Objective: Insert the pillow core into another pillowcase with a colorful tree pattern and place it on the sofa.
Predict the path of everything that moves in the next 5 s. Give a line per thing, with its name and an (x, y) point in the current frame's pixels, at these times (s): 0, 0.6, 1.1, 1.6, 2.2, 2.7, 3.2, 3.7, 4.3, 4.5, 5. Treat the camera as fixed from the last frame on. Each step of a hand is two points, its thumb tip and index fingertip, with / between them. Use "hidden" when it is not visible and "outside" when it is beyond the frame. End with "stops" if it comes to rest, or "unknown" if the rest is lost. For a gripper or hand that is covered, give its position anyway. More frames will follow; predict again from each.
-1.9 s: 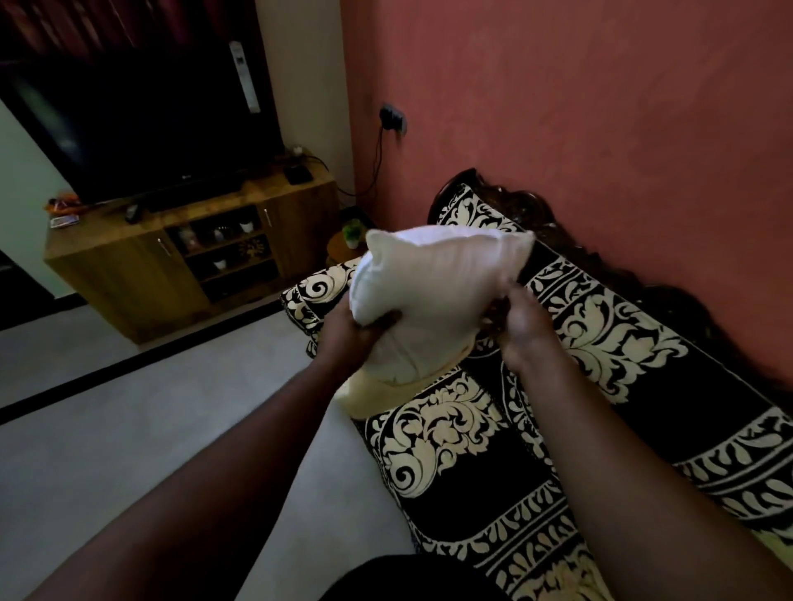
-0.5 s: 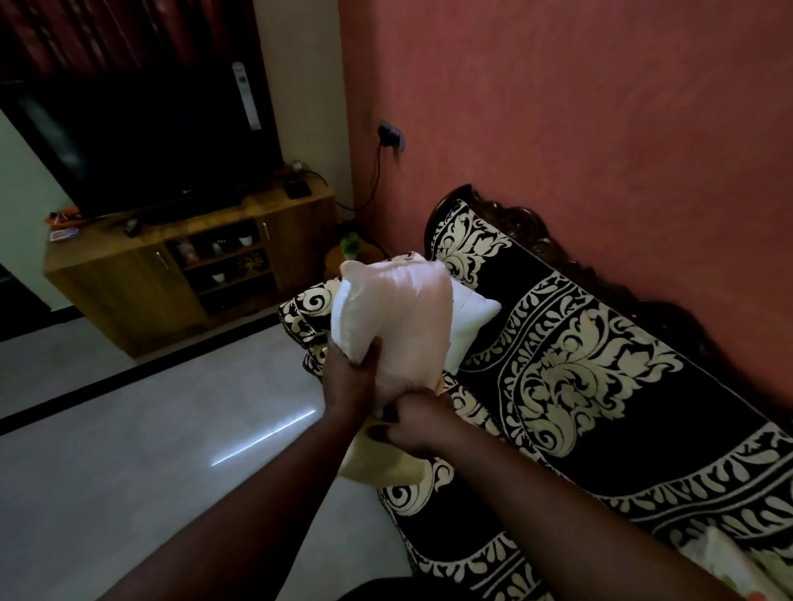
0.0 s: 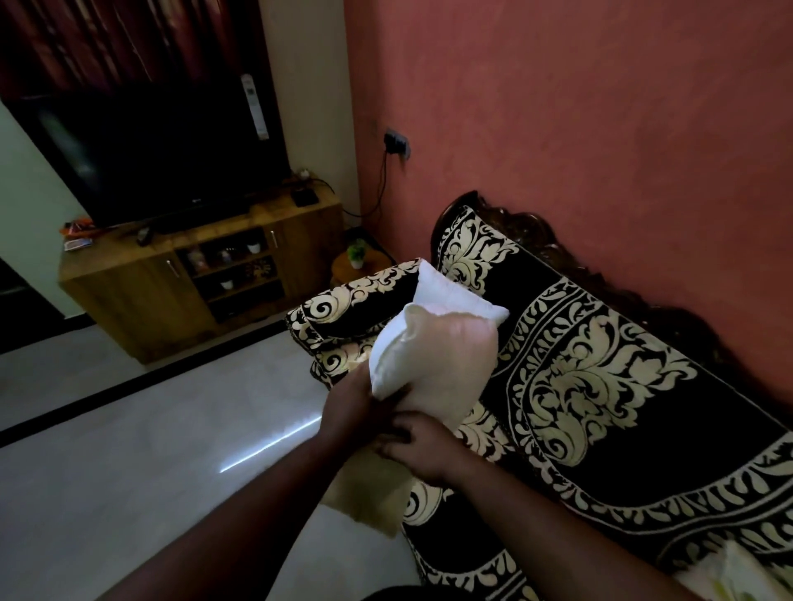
white pillow core: (434, 362) (416, 353) (417, 387) (404, 369) (401, 384) (410, 371) (421, 372) (410, 427) (422, 439) (408, 453) (429, 436)
cream pillowcase with colorful tree print: (369, 486) (384, 496) (367, 510) (381, 501) (418, 510) (410, 489) (439, 480) (453, 536) (460, 473) (455, 479) (473, 480)
left hand: (411, 384)/(388, 362) (399, 384)/(381, 387) (409, 404)/(404, 384) (408, 373)/(389, 361) (396, 414)/(396, 402) (373, 385)/(371, 361) (377, 333)/(386, 359) (443, 418)/(422, 365) (413, 466)/(412, 439) (399, 460)/(390, 447) (417, 460)/(441, 395)
right hand: (371, 445)/(367, 433) (383, 435)/(380, 429) (362, 464)/(382, 465) (369, 425)/(382, 425) (402, 402)/(398, 401) (446, 438)/(450, 422) (450, 447)/(458, 421) (430, 504)/(441, 483) (508, 426)/(500, 427) (472, 426)/(476, 429) (500, 415)/(482, 412)

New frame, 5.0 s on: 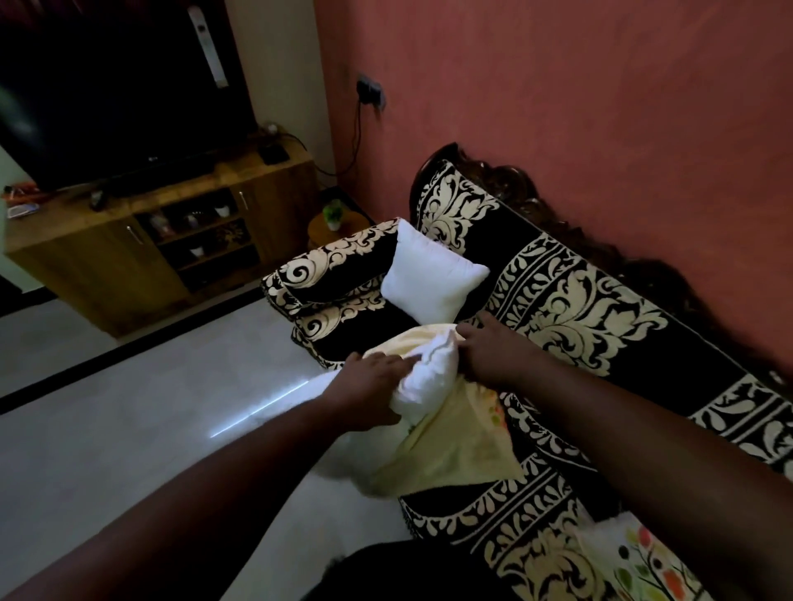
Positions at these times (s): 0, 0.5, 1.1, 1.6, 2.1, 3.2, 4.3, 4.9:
white pillow core: (409, 394) (305, 404) (311, 400) (303, 414) (379, 397) (380, 380) (357, 370) (365, 365)
cream pillowcase with colorful tree print: (452, 434) (401, 421) (425, 364) (400, 438) (450, 350) (359, 489) (353, 488) (438, 424)
left hand: (397, 418)/(419, 353) (385, 409)/(385, 381) (399, 397)/(415, 371) (372, 389)/(372, 360) (414, 351)/(392, 338) (358, 360)/(349, 364) (336, 365)/(324, 375) (370, 382)/(362, 327)
right hand: (479, 370)/(462, 368) (425, 399)/(424, 401) (435, 440)/(437, 433) (414, 407)/(413, 411) (421, 422)/(420, 412) (393, 477)/(399, 448) (348, 443)/(352, 433) (411, 362)/(405, 347)

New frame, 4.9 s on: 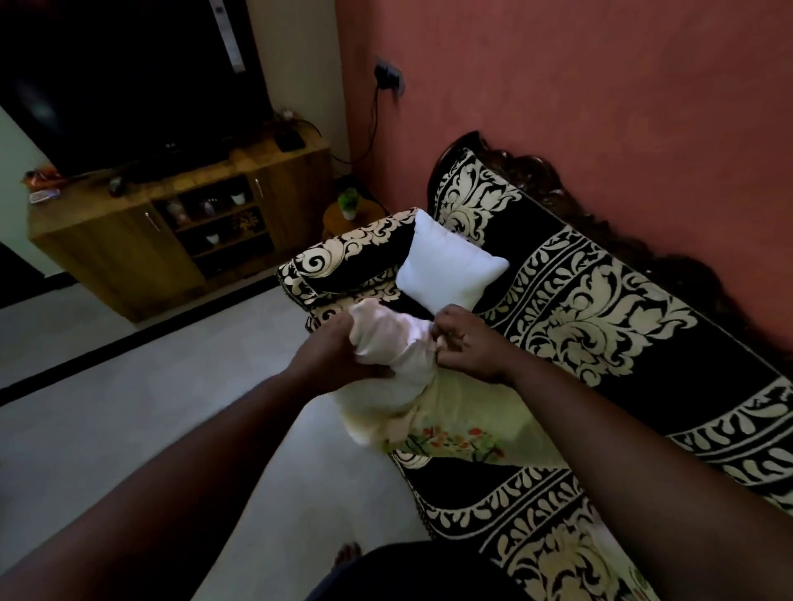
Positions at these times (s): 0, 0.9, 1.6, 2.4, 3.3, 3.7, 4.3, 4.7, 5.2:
white pillow core: (390, 359) (405, 404) (419, 439) (363, 402) (364, 351) (343, 367) (438, 336) (459, 373) (461, 332)
cream pillowcase with colorful tree print: (465, 421) (435, 345) (454, 433) (385, 358) (465, 324) (415, 316) (482, 397) (530, 409) (406, 315)
left hand: (395, 377)/(386, 321) (393, 375)/(384, 358) (417, 393)/(410, 373) (300, 345)/(291, 350) (434, 382)/(423, 347) (425, 362)/(431, 340) (405, 303)/(398, 270) (447, 334)/(443, 336) (476, 294)/(471, 290)
right hand: (436, 358)/(431, 343) (436, 392)/(450, 377) (419, 374)/(428, 368) (404, 430)/(405, 408) (434, 331)/(434, 330) (454, 330)/(466, 334) (509, 299)/(525, 320) (518, 288)/(534, 314) (431, 389)/(439, 341)

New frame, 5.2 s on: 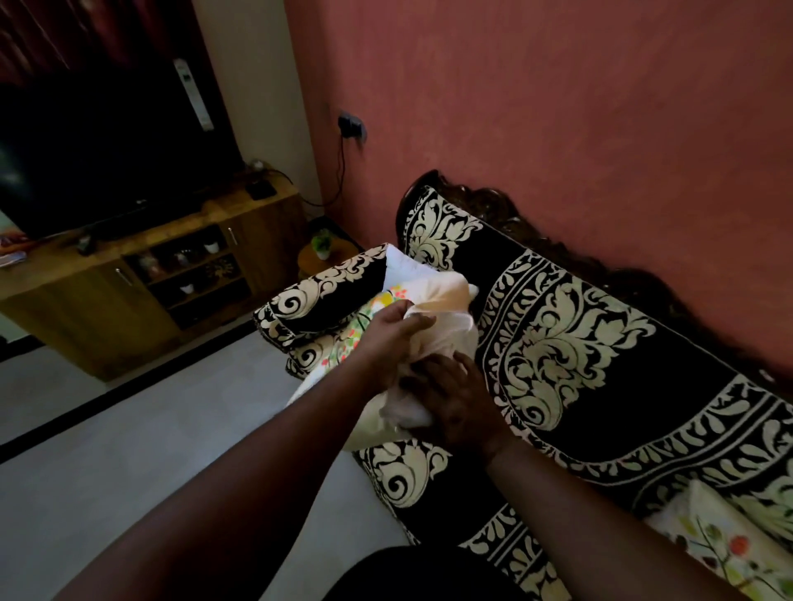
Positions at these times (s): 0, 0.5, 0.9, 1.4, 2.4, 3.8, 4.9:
white pillow core: (428, 359) (489, 316) (415, 326) (420, 322) (463, 440) (430, 490) (429, 473)
cream pillowcase with colorful tree print: (372, 347) (417, 275) (393, 359) (374, 401) (387, 397) (425, 423) (393, 428)
left hand: (435, 321)/(432, 317) (409, 318)/(396, 313) (401, 298)/(400, 281) (389, 294)/(398, 288) (448, 401)/(424, 399) (435, 441)/(422, 424) (398, 470)/(388, 462)
right hand: (403, 419)/(407, 370) (423, 306)/(424, 310) (427, 286)/(434, 298) (397, 385)/(431, 317) (480, 392)/(491, 414) (428, 474)/(446, 448) (426, 486)/(434, 462)

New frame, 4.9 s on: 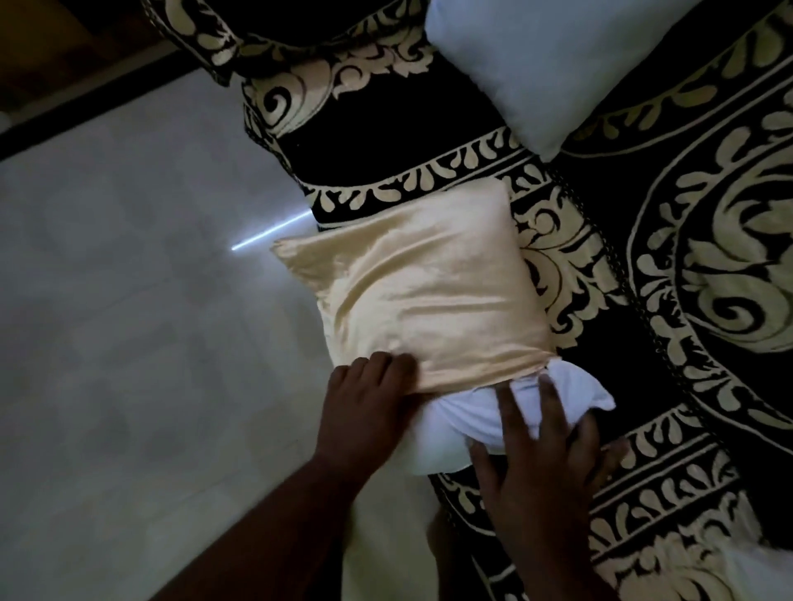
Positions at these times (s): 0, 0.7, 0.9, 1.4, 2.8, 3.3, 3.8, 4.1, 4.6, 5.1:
white pillow core: (489, 415) (481, 376) (557, 385) (532, 369) hidden hidden (485, 230) (481, 248) (480, 271) (492, 294)
cream pillowcase with colorful tree print: (428, 297) (531, 258) (533, 252) (522, 262) (454, 180) (451, 180) (471, 167) (473, 174) (475, 171) (477, 191)
left hand: (421, 392)/(404, 366) (413, 325)/(410, 313) (430, 322)/(424, 320) (401, 265)/(417, 270) (407, 165)/(419, 147) (364, 157)/(387, 124) (407, 113)/(418, 88) (404, 138)/(424, 113) (399, 144)/(412, 131) (463, 276)/(477, 234)
right hand: (478, 442)/(507, 393) (529, 369)/(521, 373) (462, 378)/(499, 324) (416, 323)/(436, 287) unknown

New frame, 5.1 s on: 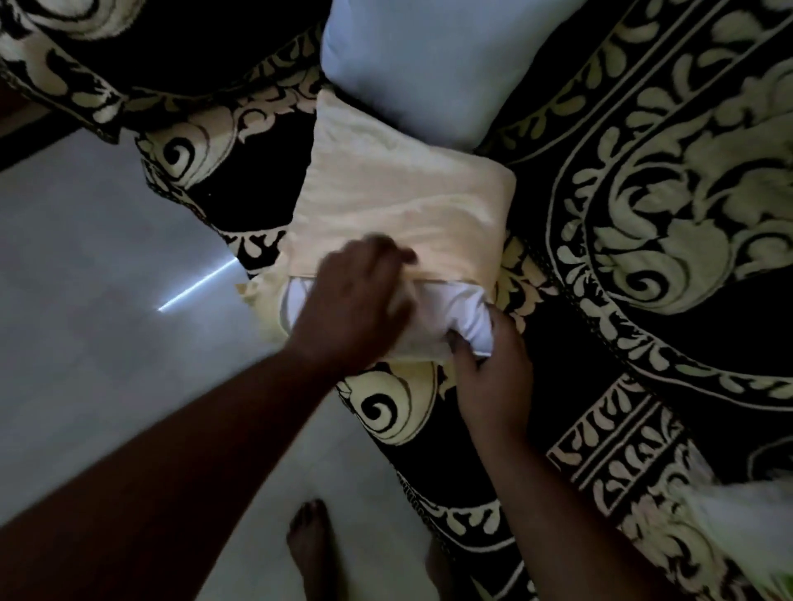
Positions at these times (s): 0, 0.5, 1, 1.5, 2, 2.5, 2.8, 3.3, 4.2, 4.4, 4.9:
white pillow core: (434, 312) (395, 305) (399, 302) (343, 307) (333, 317) (333, 333) (367, 314) (401, 313) hidden hidden hidden
cream pillowcase with colorful tree print: (396, 217) (393, 218) (394, 216) (404, 223) (403, 228) (407, 241) (409, 233) (408, 236) (461, 375) (445, 336) (444, 322)
left hand: (401, 301)/(405, 258) (380, 328)/(429, 288) (393, 312)/(439, 283) (447, 328)/(432, 315) (433, 344)/(435, 336) (428, 354)/(426, 359) (432, 372)/(444, 340) (329, 327)/(321, 327) (457, 222)/(425, 209) (434, 344)/(406, 284) (447, 292)/(419, 249)
right hand: (448, 332)/(480, 302) (423, 389)/(430, 361) (454, 382)/(460, 365) (463, 367)/(461, 366) (464, 368)/(461, 363) (460, 343)/(463, 345) (473, 313)/(481, 322) (462, 335)/(482, 340) (555, 253)/(550, 251) (451, 348)/(475, 290) (457, 308)/(463, 263)

